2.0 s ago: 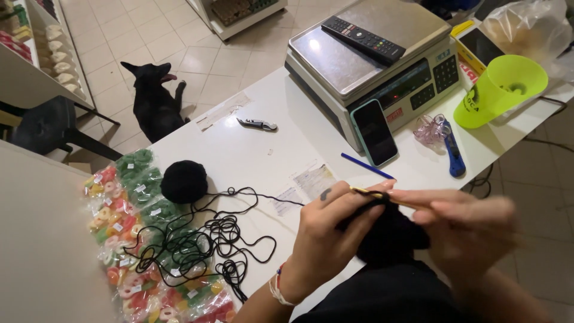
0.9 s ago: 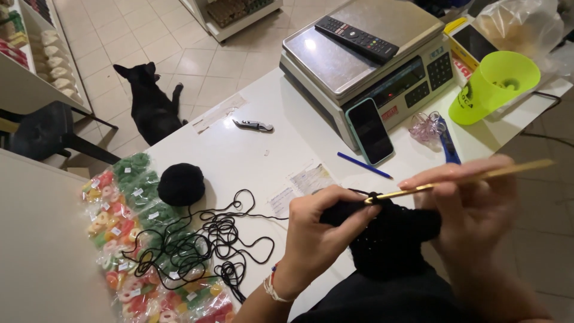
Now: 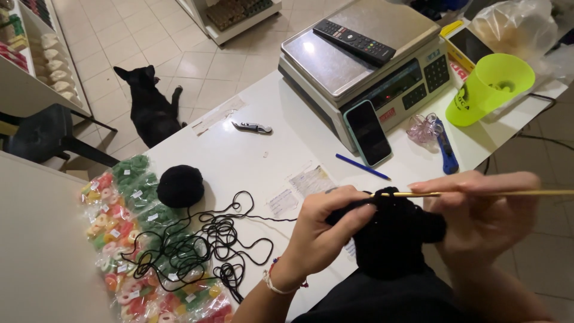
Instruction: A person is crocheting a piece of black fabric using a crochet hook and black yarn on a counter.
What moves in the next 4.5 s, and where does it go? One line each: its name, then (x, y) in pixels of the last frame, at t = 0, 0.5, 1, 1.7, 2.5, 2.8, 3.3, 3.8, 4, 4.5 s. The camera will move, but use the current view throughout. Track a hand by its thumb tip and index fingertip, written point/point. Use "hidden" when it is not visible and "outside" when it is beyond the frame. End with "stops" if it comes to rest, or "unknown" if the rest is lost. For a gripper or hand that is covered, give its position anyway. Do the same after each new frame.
gold crochet hook: (471, 194) (444, 211) (428, 195) (427, 161) (405, 165) (396, 170) (414, 159) (425, 157) (434, 159) (410, 202)
black crocheted fabric: (391, 231) (383, 218) (381, 227) (396, 238) (384, 211) (368, 209) (369, 216) (382, 219) (383, 217) (370, 215)
left hand: (369, 209)/(376, 207) (360, 194)/(362, 176) (367, 204)/(370, 188) (373, 222)/(378, 216) (357, 185)/(359, 195) (353, 178)/(359, 192) (348, 173)/(359, 190) (358, 201)/(361, 197) (356, 194)/(358, 201) (368, 200)/(365, 189)
right hand: (442, 191)/(469, 184) (416, 212)/(384, 214) (405, 194)/(394, 184) (435, 158)/(426, 161) (399, 162)/(403, 171) (358, 196)/(364, 182) (389, 192)/(378, 150) (399, 164)/(400, 165) (404, 166)/(422, 163) (374, 193)/(393, 198)

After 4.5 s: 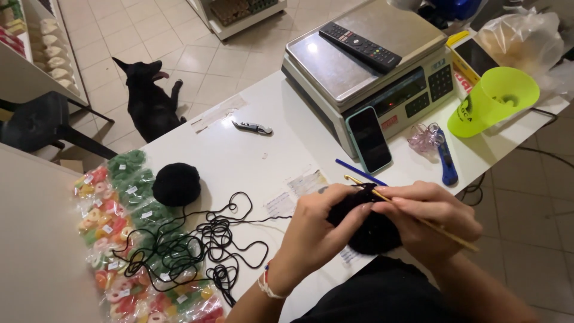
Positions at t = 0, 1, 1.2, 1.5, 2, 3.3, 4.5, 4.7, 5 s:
gold crochet hook: (411, 214) (415, 224) (422, 201) (434, 173) (436, 166) (436, 212) (441, 194) (444, 185) (436, 178)
black crocheted fabric: (370, 224) (371, 208) (381, 231) (396, 234) (401, 241) (379, 238) (394, 243) (397, 247) (397, 254)
left hand: (368, 209)/(365, 198) (359, 192)/(356, 186) (368, 203)/(372, 173) (377, 220)/(382, 210) (376, 223)/(389, 223) (366, 216)/(366, 215) (379, 228)/(382, 219) (381, 244)/(379, 236) (375, 246)/(381, 242)
right hand: (375, 202)/(393, 208) (382, 215)/(405, 214) (402, 202)/(411, 197) (436, 172)/(432, 171) (444, 159)/(433, 160) (418, 214)/(420, 206) (442, 198)/(445, 188) (451, 187)/(442, 183) (447, 172)/(433, 174)

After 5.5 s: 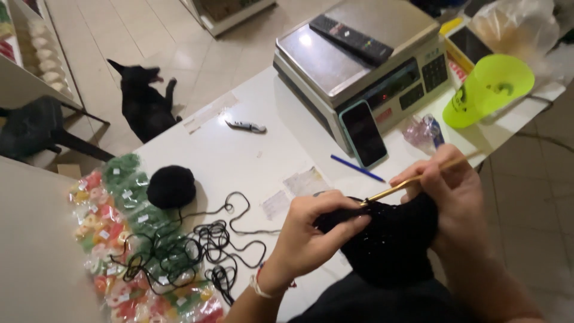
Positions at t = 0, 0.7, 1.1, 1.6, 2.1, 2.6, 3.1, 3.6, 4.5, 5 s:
gold crochet hook: (422, 177) (430, 246) (452, 213) (433, 207) (429, 208) (434, 187) (435, 187) (424, 258) (435, 202) (417, 182)
black crocheted fabric: (391, 239) (363, 220) (380, 235) (382, 229) (383, 245) (386, 260) (379, 240) (358, 226) (383, 218) (380, 228)
left hand: (366, 220)/(364, 213) (359, 209)/(351, 204) (359, 212)/(364, 209) (352, 203)/(351, 187) (366, 222)/(371, 205) (365, 251)/(368, 247) (366, 217)/(361, 209) (363, 216)/(353, 208) (361, 192)/(353, 192) (366, 207)/(368, 190)
right hand: (427, 169)/(433, 179) (391, 237)/(406, 230) (434, 210)/(453, 201) (424, 198)/(431, 196) (420, 209)/(413, 202) (443, 183)/(434, 184) (437, 183)/(442, 185) (387, 242)/(406, 237) (414, 191)/(391, 191) (408, 183)/(417, 181)

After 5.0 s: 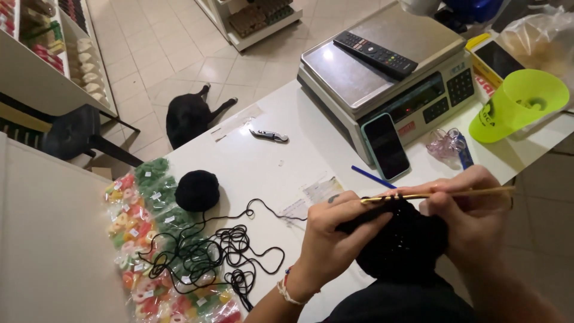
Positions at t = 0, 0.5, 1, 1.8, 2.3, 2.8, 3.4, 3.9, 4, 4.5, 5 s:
gold crochet hook: (438, 195) (452, 235) (460, 240) (425, 247) (442, 209) (443, 190) (423, 195) (430, 200) (429, 196) (415, 163) (423, 164)
black crocheted fabric: (400, 239) (395, 223) (398, 229) (384, 222) (398, 256) (395, 262) (403, 244) (394, 235) (396, 230) (373, 230) (381, 223)
left hand: (386, 217)/(388, 201) (374, 194)/(367, 197) (380, 205)/(368, 191) (383, 207)/(365, 195) (389, 234)/(392, 225) (384, 248)/(381, 249) (397, 223)/(373, 227) (383, 205)/(385, 215) (381, 199)/(380, 217) (361, 184)/(371, 197) (352, 188)/(359, 194)
right hand: (429, 195)/(439, 194) (431, 227)/(438, 219) (432, 233)/(438, 229) (403, 236)/(414, 239) (436, 213)/(443, 204) (450, 185)/(445, 186) (423, 190)/(436, 197) (402, 220)/(403, 208) (406, 210)/(407, 206) (387, 175)/(375, 171) (396, 173)/(412, 163)

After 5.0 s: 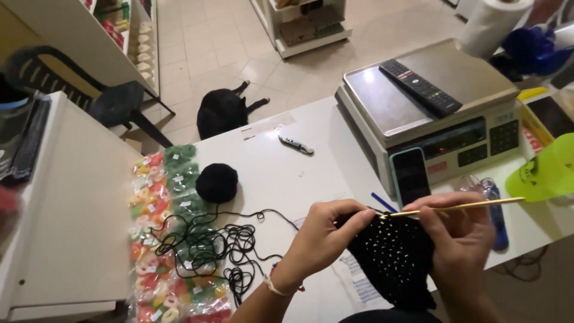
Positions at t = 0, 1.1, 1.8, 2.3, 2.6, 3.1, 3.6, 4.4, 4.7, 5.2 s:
gold crochet hook: (451, 207) (469, 225) (447, 261) (476, 224) (472, 221) (476, 232) (422, 277) (489, 244) (459, 242) (457, 275)
black crocheted fabric: (395, 257) (414, 269) (408, 265) (425, 290) (425, 293) (408, 268) (388, 246) (424, 281) (425, 287) (416, 280)
left hand: (372, 214)/(377, 223) (387, 233)/(393, 234) (395, 237)/(405, 212) (405, 269)/(413, 260) (398, 268)/(409, 265) (380, 230)/(386, 230) (384, 229)/(380, 222) (388, 246)/(393, 241) (399, 250)/(400, 239) (402, 252)/(415, 227)
right hand: (420, 211)/(439, 204) (452, 223)/(469, 222) (414, 257)/(435, 258) (468, 227)/(468, 218) (470, 221)/(467, 213) (456, 230)/(470, 226) (397, 255)/(409, 257) (472, 238)/(483, 242) (449, 240)/(466, 245) (427, 269)/(450, 274)

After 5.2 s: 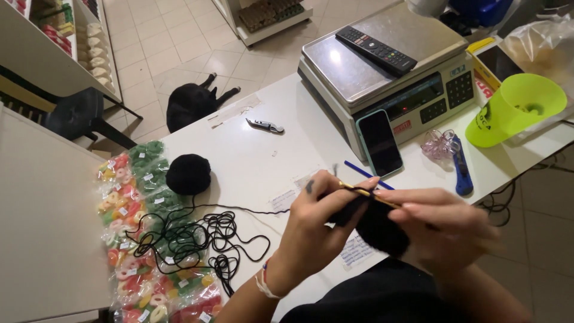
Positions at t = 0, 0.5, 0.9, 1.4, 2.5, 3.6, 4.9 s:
gold crochet hook: (414, 214) (440, 183) (433, 172) (451, 199) (430, 189) (432, 172) (395, 204)
black crocheted fabric: (378, 226) (396, 246) (399, 251) (383, 222) (392, 238) (393, 246) (370, 211)
left hand: (364, 203)/(372, 176) (367, 230)/(371, 226) (360, 229)/(377, 223) (355, 200)/(361, 193) (365, 213)/(364, 203) (360, 232)/(369, 228) (357, 193)/(353, 187)
right hand: (388, 214)/(408, 214) (432, 188)/(437, 182) (435, 168)/(426, 167) (425, 194)/(442, 190) (424, 187)/(433, 186) (428, 176)/(430, 170) (373, 200)/(383, 205)

